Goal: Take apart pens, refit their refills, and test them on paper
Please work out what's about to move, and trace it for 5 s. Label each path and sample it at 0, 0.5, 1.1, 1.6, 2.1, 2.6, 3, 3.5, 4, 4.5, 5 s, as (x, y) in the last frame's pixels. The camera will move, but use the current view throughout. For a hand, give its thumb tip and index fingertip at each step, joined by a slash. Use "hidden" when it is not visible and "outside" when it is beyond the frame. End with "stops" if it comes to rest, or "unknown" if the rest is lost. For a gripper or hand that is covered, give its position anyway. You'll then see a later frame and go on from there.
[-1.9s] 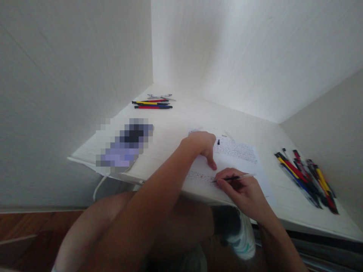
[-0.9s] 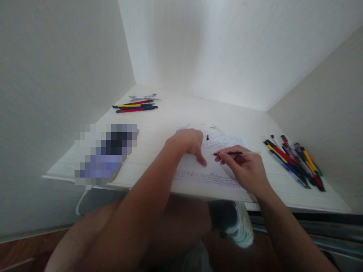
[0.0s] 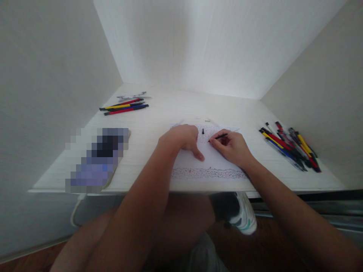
black ink pen refill: (221, 137) (220, 137) (220, 137) (222, 137) (222, 137) (222, 137) (225, 136) (231, 100) (218, 115) (214, 117) (214, 111)
left hand: (203, 162)/(194, 145) (203, 162)/(195, 142) (202, 161)/(194, 143) (201, 160)/(193, 144) (203, 161)/(193, 144) (202, 160)/(193, 144) (202, 160)/(193, 144) (202, 151)/(192, 140) (182, 121)/(181, 117) (184, 120)/(188, 117) (196, 115)/(194, 109)
right hand: (211, 141)/(211, 141) (212, 141)/(212, 142) (212, 141)/(212, 144) (212, 141)/(212, 143) (212, 141)/(212, 144) (212, 141)/(213, 142) (214, 139)/(214, 140) (220, 101)/(213, 102) (212, 120)/(208, 120) (211, 120)/(207, 122) (205, 115)/(204, 115)

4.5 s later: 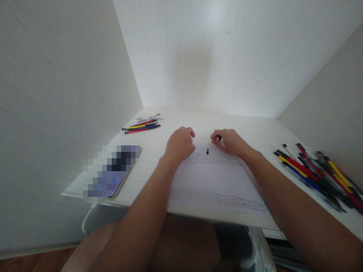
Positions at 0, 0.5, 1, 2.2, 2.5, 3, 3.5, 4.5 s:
black ink pen refill: (220, 138) (217, 133) (217, 134) (220, 132) (218, 127) (216, 130) (228, 121) (233, 120)
left hand: (188, 140)/(192, 138) (199, 136)/(197, 131) (192, 139)/(194, 139) (185, 147)/(187, 147) (196, 138)/(197, 137) (199, 137)/(200, 138) (199, 140)/(201, 139) (202, 154)/(206, 155)
right hand: (217, 140)/(212, 142) (208, 136)/(207, 136) (205, 136)/(205, 134) (209, 128)/(210, 132) (210, 128)/(210, 133) (206, 133)/(206, 138) (217, 124)/(218, 122) (221, 126)/(225, 124)

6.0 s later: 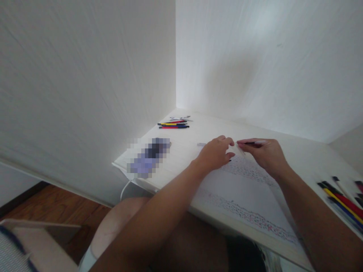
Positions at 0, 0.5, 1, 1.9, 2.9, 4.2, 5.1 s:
black ink pen refill: (252, 144) (251, 143) (262, 136) (263, 134) (261, 133) (247, 142) (245, 142)
translucent grey pen front barrel: hidden (235, 153) (235, 137) (238, 139) (238, 141) (243, 146) (240, 147)
left hand: (233, 154)/(233, 147) (238, 146)/(233, 143) (230, 134)/(224, 134) (234, 138)/(226, 142) (235, 139)/(226, 142) (242, 152)/(236, 151) (233, 157)/(235, 151)
right hand: (241, 145)/(238, 143) (234, 144)/(235, 139) (247, 134)/(249, 133) (249, 135)/(252, 132) (246, 135)/(249, 132) (250, 133)/(253, 124) (251, 134)/(253, 127)

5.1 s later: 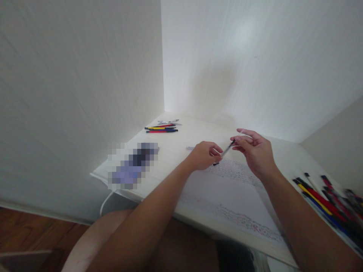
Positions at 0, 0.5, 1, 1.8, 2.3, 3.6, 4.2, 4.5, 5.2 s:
black ink pen refill: (231, 145) (230, 146) (228, 146) (228, 140) (225, 140) hidden (188, 158) stops
small black pen clicker: (216, 164) (216, 164) (216, 164) (216, 164) (216, 164) (216, 164) (217, 155) (217, 155) (219, 150)
translucent grey pen front barrel: (226, 150) (227, 151) (226, 150) (225, 144) (221, 144) hidden (187, 158) (187, 158) hidden
left hand: (220, 160)/(222, 154) (223, 161)/(223, 153) (223, 160)/(222, 153) (224, 155)/(220, 146) (219, 151)/(217, 148) (213, 159)/(212, 156) (212, 156)/(215, 156) (212, 154)/(216, 156) (218, 151)/(217, 152)
right hand: (235, 137)/(237, 130) (231, 140)/(234, 130) (230, 140)/(233, 131) (222, 145)/(232, 126) (227, 141)/(241, 124) (227, 153)/(219, 153) (225, 153)/(220, 154) (223, 155)/(218, 158) (220, 153)/(219, 151)

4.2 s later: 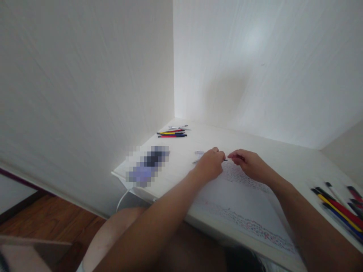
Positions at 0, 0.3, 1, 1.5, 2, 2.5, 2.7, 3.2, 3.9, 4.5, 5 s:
black ink pen refill: (197, 161) (197, 161) (197, 161) (197, 161) (197, 161) hidden hidden hidden hidden (205, 158) (214, 153)
small black pen clicker: (226, 159) (226, 159) (227, 155) (228, 154) (232, 150) (238, 147) hidden hidden hidden hidden hidden
translucent grey pen front barrel: (196, 162) (196, 162) hidden hidden hidden hidden hidden hidden hidden hidden (210, 155)
clear pen rear barrel: hidden hidden hidden hidden hidden hidden hidden hidden (206, 139) (203, 147) (206, 143)
left hand: (220, 160)/(224, 161) (221, 159)/(224, 160) (226, 155)/(226, 156) (211, 147)/(211, 148) (202, 151)/(204, 151) (226, 155)/(228, 154) (225, 154)/(227, 154) (226, 152)/(228, 152) (205, 143)/(206, 144) (198, 161)/(200, 157) (205, 158)/(203, 155)
right hand: (234, 158)/(229, 159) (232, 160)/(227, 162) (228, 157)/(227, 155) (229, 156)/(227, 155) (231, 152)/(230, 151) (238, 144)/(240, 143) (238, 145)/(240, 143) (233, 147)/(233, 146) (230, 151)/(230, 147) (227, 155)/(226, 155) (225, 158)/(224, 149)

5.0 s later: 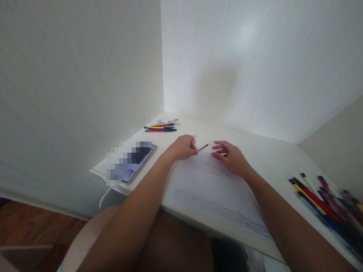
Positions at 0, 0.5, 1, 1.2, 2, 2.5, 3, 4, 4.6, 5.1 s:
black ink pen refill: (203, 147) (216, 139) (220, 138) (221, 141) (216, 146) (218, 140) (214, 140) (210, 138) (207, 142) (205, 140)
translucent grey pen front barrel: (199, 150) (213, 144) (223, 143) (226, 144) (224, 147) (225, 139) (222, 140) (218, 140) (213, 149) (210, 147)
clear pen rear barrel: (195, 138) (198, 132) (202, 132) (201, 132) (205, 145) (205, 142) (202, 141) (194, 134) (196, 130) (196, 128)
left hand: (194, 153)/(191, 150) (213, 148)/(199, 142) (204, 132)/(204, 136) (202, 133)/(205, 133) (207, 147)/(211, 146) (211, 141)/(214, 139) (209, 139)/(205, 141) (203, 130)/(201, 131) (200, 126)/(200, 128) (199, 126)/(196, 122)
right hand: (213, 153)/(213, 144) (215, 146)/(213, 146) (223, 144)/(221, 143) (225, 144)/(222, 143) (219, 146)/(217, 144) (230, 137)/(226, 136) (227, 139)/(226, 139) (221, 143)/(221, 141) (216, 147)/(217, 159) (211, 147)/(212, 159)

